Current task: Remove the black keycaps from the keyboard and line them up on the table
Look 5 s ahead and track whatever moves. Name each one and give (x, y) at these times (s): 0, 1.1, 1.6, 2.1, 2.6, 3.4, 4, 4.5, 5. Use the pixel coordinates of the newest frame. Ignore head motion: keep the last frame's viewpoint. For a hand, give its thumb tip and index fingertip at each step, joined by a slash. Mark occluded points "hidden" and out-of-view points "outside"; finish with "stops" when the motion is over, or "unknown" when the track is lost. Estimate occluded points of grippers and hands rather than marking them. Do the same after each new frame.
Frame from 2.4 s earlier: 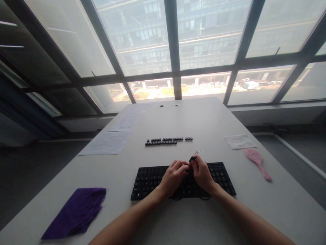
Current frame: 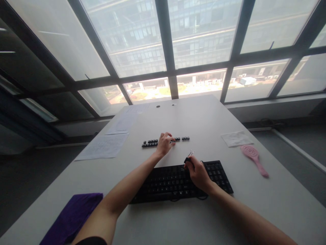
wire keycap puller: (188, 159) (187, 160) (187, 161) (187, 160) (192, 158) (202, 151) stops
left hand: (174, 143)/(175, 141) (177, 144)/(177, 142) (175, 143)/(176, 141) (175, 143)/(176, 141) (172, 143)/(172, 140) (190, 175)/(192, 170) (190, 173)/(191, 172) (189, 172)/(190, 172) (187, 165)/(189, 166)
right hand: (188, 163)/(186, 166) (187, 163)/(186, 165) (187, 163)/(186, 166) (187, 163)/(186, 166) (191, 160)/(189, 161) (201, 151)/(199, 153) stops

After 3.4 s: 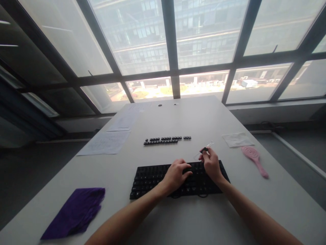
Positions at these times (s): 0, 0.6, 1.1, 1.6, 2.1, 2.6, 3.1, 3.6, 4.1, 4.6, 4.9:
wire keycap puller: (204, 150) (201, 151) (201, 151) (202, 151) (202, 150) (202, 150) (202, 150) (205, 150) (197, 160) (200, 161) (203, 158)
black keycap: hidden hidden hidden (189, 164) (183, 143) (182, 141) stops
left hand: (192, 173)/(193, 168) (191, 171)/(193, 170) (191, 170)/(192, 170) (189, 164)/(190, 164) (183, 144)/(184, 141) (181, 142)/(182, 142) (180, 141)/(181, 140) (191, 162)/(196, 162) (191, 165)/(196, 168) (199, 172)/(198, 169) (199, 169)/(199, 167)
right hand: (203, 150)/(201, 152) (200, 151)/(199, 154) (200, 151)/(199, 153) (201, 150)/(200, 153) (200, 150)/(200, 152) (200, 150)/(199, 151) (200, 150)/(200, 152) (204, 151)/(202, 154) (199, 162)/(197, 165) (200, 162)/(199, 167) (202, 160)/(202, 164)

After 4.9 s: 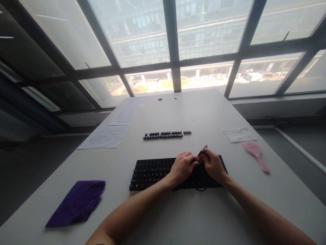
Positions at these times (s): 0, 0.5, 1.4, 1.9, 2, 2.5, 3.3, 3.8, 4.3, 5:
wire keycap puller: (202, 153) (202, 152) (203, 151) (206, 149) (208, 148) (202, 153) (200, 156) (201, 155) (204, 151) (203, 152)
black keycap: hidden (198, 160) (186, 136) stops
black keycap: hidden hidden hidden hidden hidden hidden hidden hidden (199, 159) (189, 141)
left hand: (198, 164)/(198, 162) (198, 164)/(199, 159) (187, 138)/(188, 138) (185, 136)/(186, 135) (187, 138)/(189, 138) (191, 157)/(197, 157) (198, 168)/(198, 164) (198, 163)/(198, 162) (198, 164)/(201, 163) (190, 141)/(191, 141)
right hand: (201, 155)/(201, 159) (202, 154)/(201, 156) (202, 152)/(201, 155) (205, 150)/(204, 152) (206, 149)/(205, 152) (203, 155)/(202, 159) (201, 158)/(201, 163) (202, 156)/(201, 160) (203, 153)/(203, 156) (202, 153)/(201, 156)

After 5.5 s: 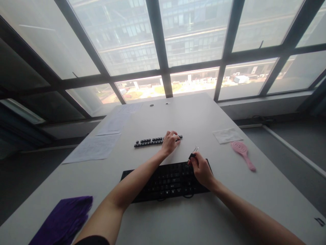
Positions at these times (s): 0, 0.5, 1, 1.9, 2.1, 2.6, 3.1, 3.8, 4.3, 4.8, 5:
wire keycap puller: (193, 156) (197, 153) (190, 163) (194, 158) (194, 157) (196, 154) (195, 155) (197, 153) (204, 149) (198, 159) (195, 163)
black keycap: hidden hidden hidden hidden (190, 163) (182, 155) (183, 142) (181, 140) stops
left hand: (179, 141)/(180, 141) (184, 158)/(187, 158) (185, 169)/(191, 168) (190, 168)/(191, 165) (190, 168)/(190, 163) (183, 157)/(184, 154) (184, 144)/(184, 144) (183, 140)/(182, 137) (189, 163)/(194, 162) (190, 165)/(194, 165) (192, 169)/(195, 168)
right hand: (192, 158)/(191, 161) (197, 154)/(196, 158) (192, 164)/(191, 170) (194, 160)/(193, 164) (194, 160)/(192, 161) (195, 157)/(195, 159) (195, 157)/(194, 159) (196, 156)/(195, 158) (203, 150)/(202, 153) (199, 160)/(198, 165) (197, 164)/(196, 170)

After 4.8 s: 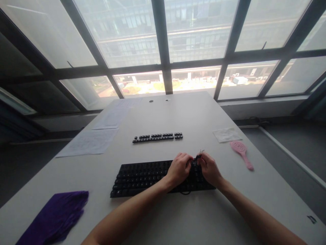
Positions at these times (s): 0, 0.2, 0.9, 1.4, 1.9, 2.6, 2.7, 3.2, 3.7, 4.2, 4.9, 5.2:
wire keycap puller: (198, 157) (196, 161) (201, 156) (202, 156) (204, 154) (203, 154) (203, 154) (203, 154) (203, 154) (208, 152) (201, 159) (199, 158)
black keycap: hidden hidden hidden (198, 163) (195, 156) (187, 135) stops
left hand: (190, 162)/(194, 163) (192, 167)/(195, 166) (196, 167)/(197, 164) (196, 167)/(198, 162) (194, 158)/(195, 157) (188, 138)/(188, 137) (188, 138)/(188, 135) (184, 138)/(185, 133) (183, 138)/(185, 130) (188, 151)/(190, 150) (194, 166)/(199, 164) (194, 167)/(199, 163)
right hand: (199, 158)/(198, 162) (197, 162)/(196, 168) (201, 158)/(200, 161) (201, 158)/(200, 160) (203, 155)/(202, 158) (202, 156)/(201, 158) (202, 156)/(201, 159) (202, 156)/(200, 158) (201, 156)/(200, 158) (208, 153)/(205, 155) (203, 159)/(200, 161) (202, 159)/(199, 161)

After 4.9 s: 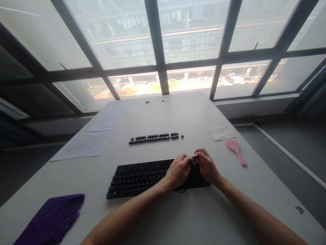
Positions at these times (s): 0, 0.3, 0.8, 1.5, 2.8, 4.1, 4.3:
wire keycap puller: (196, 157) (194, 157) (200, 156) (203, 153) (203, 151) (201, 154) (198, 157)
black keycap: hidden hidden hidden (197, 159) (186, 135) stops
left hand: (189, 165)/(194, 162) (189, 165)/(194, 162) (195, 166)/(196, 162) (197, 164)/(198, 160) (186, 137)/(185, 133) (190, 156)/(198, 154) (191, 159)/(198, 157)
right hand: (198, 158)/(195, 160) (197, 158)/(193, 160) (199, 157)/(197, 160) (202, 154)/(201, 156) (202, 152)/(201, 154) (202, 156)/(199, 159) (201, 158)/(198, 163)

